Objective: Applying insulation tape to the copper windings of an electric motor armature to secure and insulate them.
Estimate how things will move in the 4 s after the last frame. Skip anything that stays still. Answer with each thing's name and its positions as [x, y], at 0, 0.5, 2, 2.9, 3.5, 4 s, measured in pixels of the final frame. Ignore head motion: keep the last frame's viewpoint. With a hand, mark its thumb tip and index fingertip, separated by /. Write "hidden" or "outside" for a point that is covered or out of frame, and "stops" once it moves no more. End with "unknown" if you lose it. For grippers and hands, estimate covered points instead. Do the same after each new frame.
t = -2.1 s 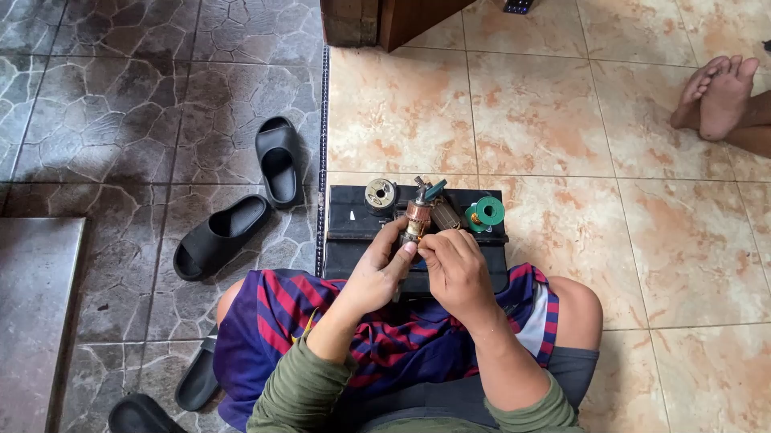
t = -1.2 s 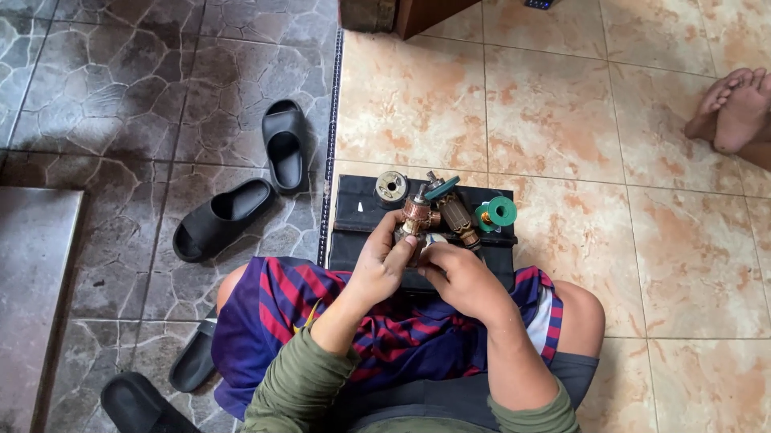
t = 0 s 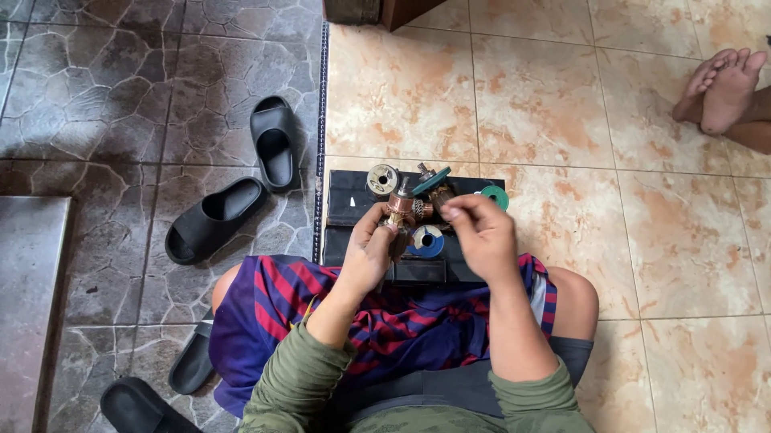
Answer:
motor armature with copper commutator and bare shaft: [396, 226] [408, 232] [413, 223] [419, 228] [433, 238] [427, 238]
left hand: [393, 226]/[409, 216] [409, 234]/[423, 220] [404, 226]/[412, 199] [422, 234]/[422, 207] [436, 250]/[439, 229] [429, 251]/[435, 227]
right hand: [454, 209]/[448, 204] [450, 238]/[454, 216] [439, 243]/[432, 236] [436, 249]/[429, 248] [451, 235]/[445, 234] [449, 233]/[452, 237]

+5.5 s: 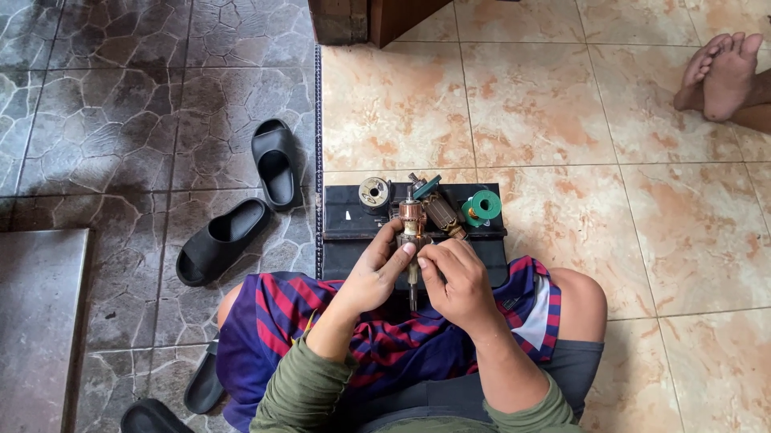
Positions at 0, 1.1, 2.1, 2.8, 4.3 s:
motor armature with copper commutator and bare shaft: [412, 239] [389, 242] [367, 233] [362, 235] [357, 229]
left hand: [409, 245]/[417, 224] [395, 240]/[404, 231] [365, 227]/[377, 215] [358, 229]/[369, 216] [349, 213]/[357, 202]
right hand: [421, 257]/[416, 255] [408, 257]/[404, 257] [442, 259]/[432, 256] [457, 212]/[449, 209] [477, 280]/[466, 286]

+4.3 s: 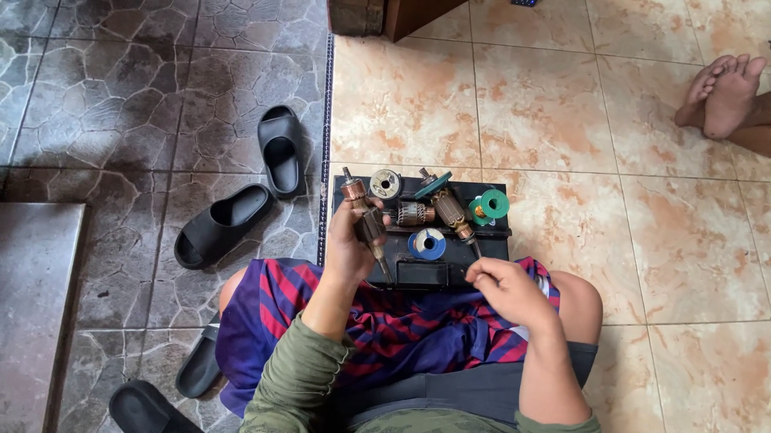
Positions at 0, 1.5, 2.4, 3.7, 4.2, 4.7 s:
motor armature with copper commutator and bare shaft: [366, 221] [419, 278] [410, 268] [400, 257] [394, 248] [406, 247]
thin strand of copper wire: hidden [445, 305] [455, 273] [449, 270] [443, 254] [449, 257]
left hand: [359, 205]/[368, 194] [407, 270]/[449, 246] [401, 260]/[441, 235] [392, 258]/[433, 232] [387, 242]/[424, 214] [401, 248]/[428, 227]
right hand: [480, 279]/[469, 285] [445, 243]/[442, 208] [462, 234]/[461, 230] [422, 272]/[424, 269] [499, 210]/[499, 206] [489, 243]/[489, 236]

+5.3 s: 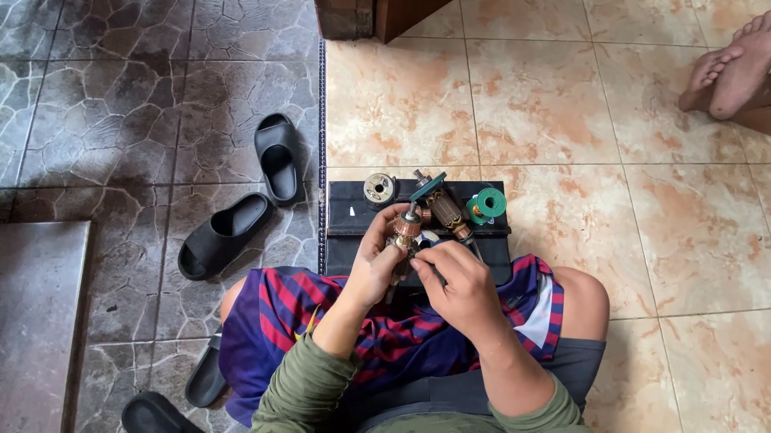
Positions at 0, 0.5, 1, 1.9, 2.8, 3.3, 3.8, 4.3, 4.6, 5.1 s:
motor armature with copper commutator and bare shaft: [401, 248] [406, 250] [403, 246] [388, 241] [403, 238] [417, 245] [412, 242] [401, 235] [406, 237] [422, 248]
left hand: [402, 250]/[409, 207] [400, 247]/[417, 221] [398, 240]/[407, 213] [390, 237]/[399, 223] [401, 236]/[409, 219] [415, 256]/[428, 238] [411, 248]/[425, 229] [388, 226]/[404, 212] [403, 233]/[412, 219] [418, 249]/[430, 230]
right hand: [414, 258]/[413, 256] [422, 252]/[424, 258] [419, 253]/[418, 260] [407, 261]/[403, 258] [419, 258]/[412, 257] [429, 245]/[425, 244] [431, 244]/[431, 246] [420, 254]/[415, 253] [417, 259]/[412, 257] [433, 249]/[433, 247]

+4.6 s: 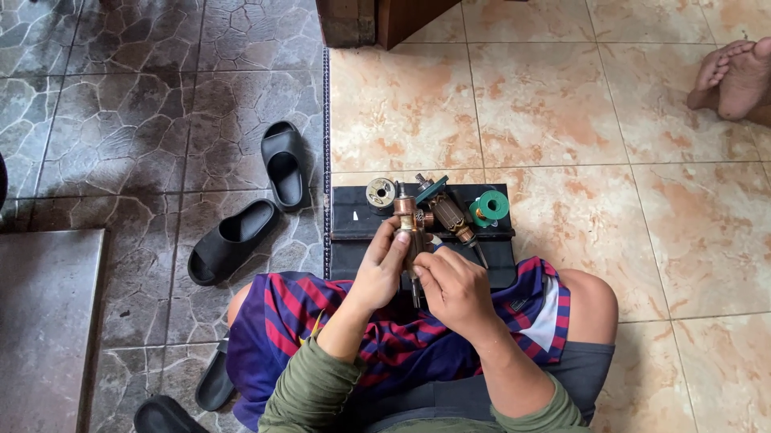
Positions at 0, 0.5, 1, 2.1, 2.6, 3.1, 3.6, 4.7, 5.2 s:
motor armature with copper commutator and bare shaft: [408, 239] [424, 251] [414, 246] [416, 248] [420, 246] [412, 233] [412, 232] [420, 247] [410, 242]
left hand: [404, 235]/[414, 222] [420, 251]/[432, 233] [411, 241]/[426, 226] [411, 247]/[426, 236] [422, 259]/[430, 231] [408, 232]/[412, 213] [410, 238]/[411, 220] [426, 256]/[429, 234] [403, 242]/[415, 231]
right hand: [418, 262]/[413, 259] [433, 251]/[434, 249] [435, 250]/[434, 250] [425, 255]/[423, 255] [438, 244]/[437, 246] [428, 252]/[424, 252] [423, 257]/[419, 260] [430, 243]/[431, 245] [425, 249]/[423, 247]

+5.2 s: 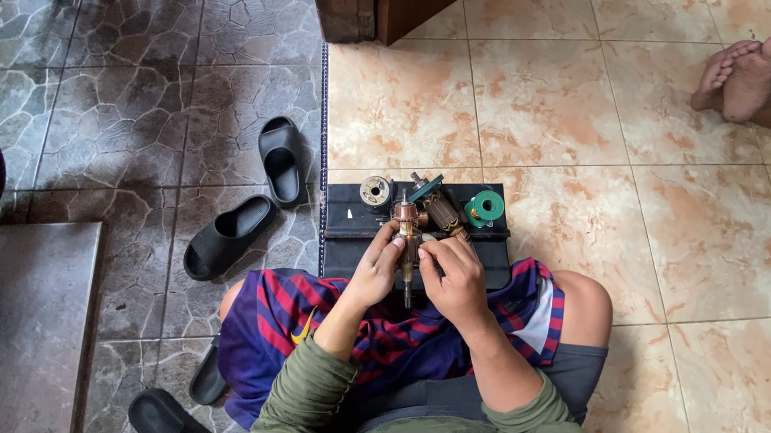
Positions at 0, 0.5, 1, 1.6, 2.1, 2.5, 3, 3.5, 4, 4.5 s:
motor armature with copper commutator and bare shaft: [407, 242] [393, 233] [399, 236] [406, 242] [405, 247] [397, 242] [394, 241] [393, 242] [391, 239] [399, 244]
left hand: [400, 242]/[413, 231] [387, 227]/[401, 212] [401, 244]/[403, 222] [406, 247]/[410, 231] [416, 265]/[414, 245] [402, 245]/[405, 234] [400, 243]/[404, 233] [401, 247]/[405, 235] [396, 244]/[401, 231] [406, 249]/[411, 235]
right hand: [422, 249]/[420, 247] [406, 257]/[404, 256] [408, 258]/[403, 257] [417, 250]/[413, 248] [413, 252]/[411, 250] [419, 257]/[418, 240] [422, 254]/[426, 242] [424, 250]/[411, 255] [424, 255]/[423, 254] [415, 258]/[412, 255]

